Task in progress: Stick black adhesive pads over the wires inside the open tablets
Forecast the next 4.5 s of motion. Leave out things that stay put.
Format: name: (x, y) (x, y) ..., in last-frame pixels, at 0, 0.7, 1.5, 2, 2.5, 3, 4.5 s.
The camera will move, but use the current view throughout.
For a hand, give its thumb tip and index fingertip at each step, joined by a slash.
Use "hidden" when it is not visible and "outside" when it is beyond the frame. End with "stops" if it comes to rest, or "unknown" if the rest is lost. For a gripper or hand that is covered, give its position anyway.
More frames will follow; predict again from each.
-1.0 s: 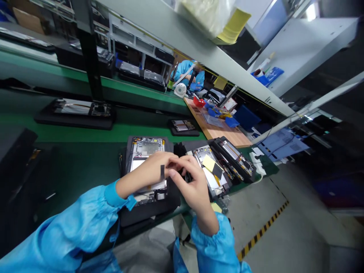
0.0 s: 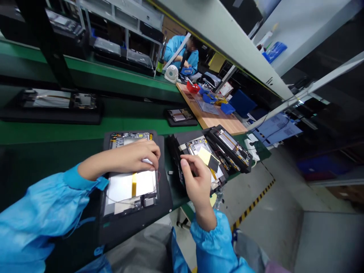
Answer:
small black adhesive strip: hidden hidden hidden hidden (144, 234) (146, 235) (151, 217)
right hand: (184, 159)/(180, 159) (152, 209)/(153, 181) (145, 234)/(157, 187) (160, 229)/(160, 187) (145, 234)/(153, 194) (147, 234)/(150, 201) (156, 221)/(153, 193)

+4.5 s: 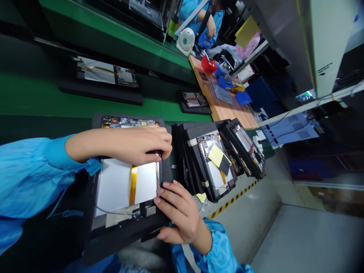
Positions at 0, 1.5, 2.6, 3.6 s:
small black adhesive strip: (151, 236) (153, 236) hidden (160, 157)
right hand: (157, 243)/(155, 201) (153, 243)/(155, 203) (163, 206)/(157, 188) (150, 197)/(151, 171)

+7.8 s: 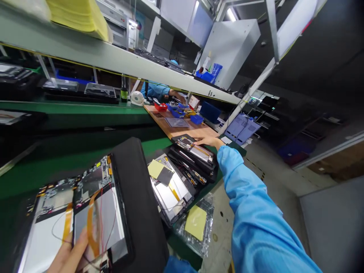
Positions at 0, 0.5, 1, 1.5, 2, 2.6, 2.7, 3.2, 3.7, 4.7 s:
yellow backing sheet: (155, 168) (155, 168) (155, 168) (159, 169) outside outside outside outside outside outside
patch of black adhesive pads: (165, 177) (165, 177) (165, 177) (168, 177) outside outside outside outside outside outside
right hand: (192, 138)/(191, 137) (168, 166)/(163, 162) (165, 168)/(163, 170) (169, 175)/(172, 174) (132, 267)/(130, 246) outside outside outside outside outside

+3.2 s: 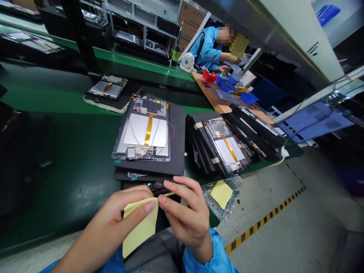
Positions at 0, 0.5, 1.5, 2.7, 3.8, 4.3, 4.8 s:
yellow backing sheet: (140, 225) (142, 229) (148, 216) (174, 195) hidden hidden hidden
patch of black adhesive pads: (163, 218) (164, 223) (168, 216) outside hidden hidden (141, 251)
left hand: (159, 198)/(151, 222) (162, 202)/(160, 220) (159, 202)/(162, 213) (166, 194)/(166, 204) unknown
right hand: (168, 202)/(158, 200) (168, 210)/(159, 205) (165, 206)/(164, 207) outside (153, 236)/(150, 231) outside (205, 237)/(197, 203)

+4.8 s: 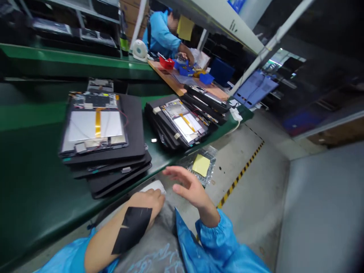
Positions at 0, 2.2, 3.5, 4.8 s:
patch of black adhesive pads: (132, 229) (140, 247) (12, 195) (12, 178)
small black adhesive strip: hidden (137, 189) (117, 158) (127, 143)
left hand: (152, 206)/(158, 207) (167, 220)/(163, 220) (84, 155)/(93, 145) (91, 148)/(109, 141)
right hand: (170, 189)/(164, 170) (132, 190)/(144, 187) (128, 149)/(132, 123) (131, 131)/(137, 118)

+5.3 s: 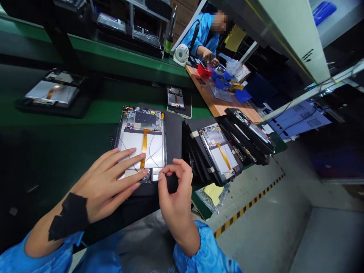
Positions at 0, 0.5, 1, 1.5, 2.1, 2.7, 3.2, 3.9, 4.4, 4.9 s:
patch of black adhesive pads: (69, 217) (101, 245) (103, 235) (117, 225) (117, 226) hidden hidden hidden hidden hidden
small black adhesive strip: (173, 155) (166, 157) (160, 159) (165, 157) (171, 154) (164, 169) (167, 172) (160, 171) (157, 172) (155, 170)
left hand: (131, 180)/(148, 174) (143, 185)/(148, 174) (146, 185)/(156, 178) (156, 178)/(157, 173) (155, 183)/(159, 176) (142, 195)/(161, 186) (139, 196)/(155, 189) (141, 197)/(156, 189) (144, 194)/(155, 186) (147, 194)/(154, 189)
right hand: (164, 176)/(170, 162) (172, 179)/(182, 165) (169, 173)/(160, 164) (169, 175)/(170, 158) (174, 178)/(170, 159) (174, 172)/(168, 174) (172, 169)/(170, 175) (164, 167)/(165, 175) (151, 170)/(167, 168) (159, 186)/(157, 172)

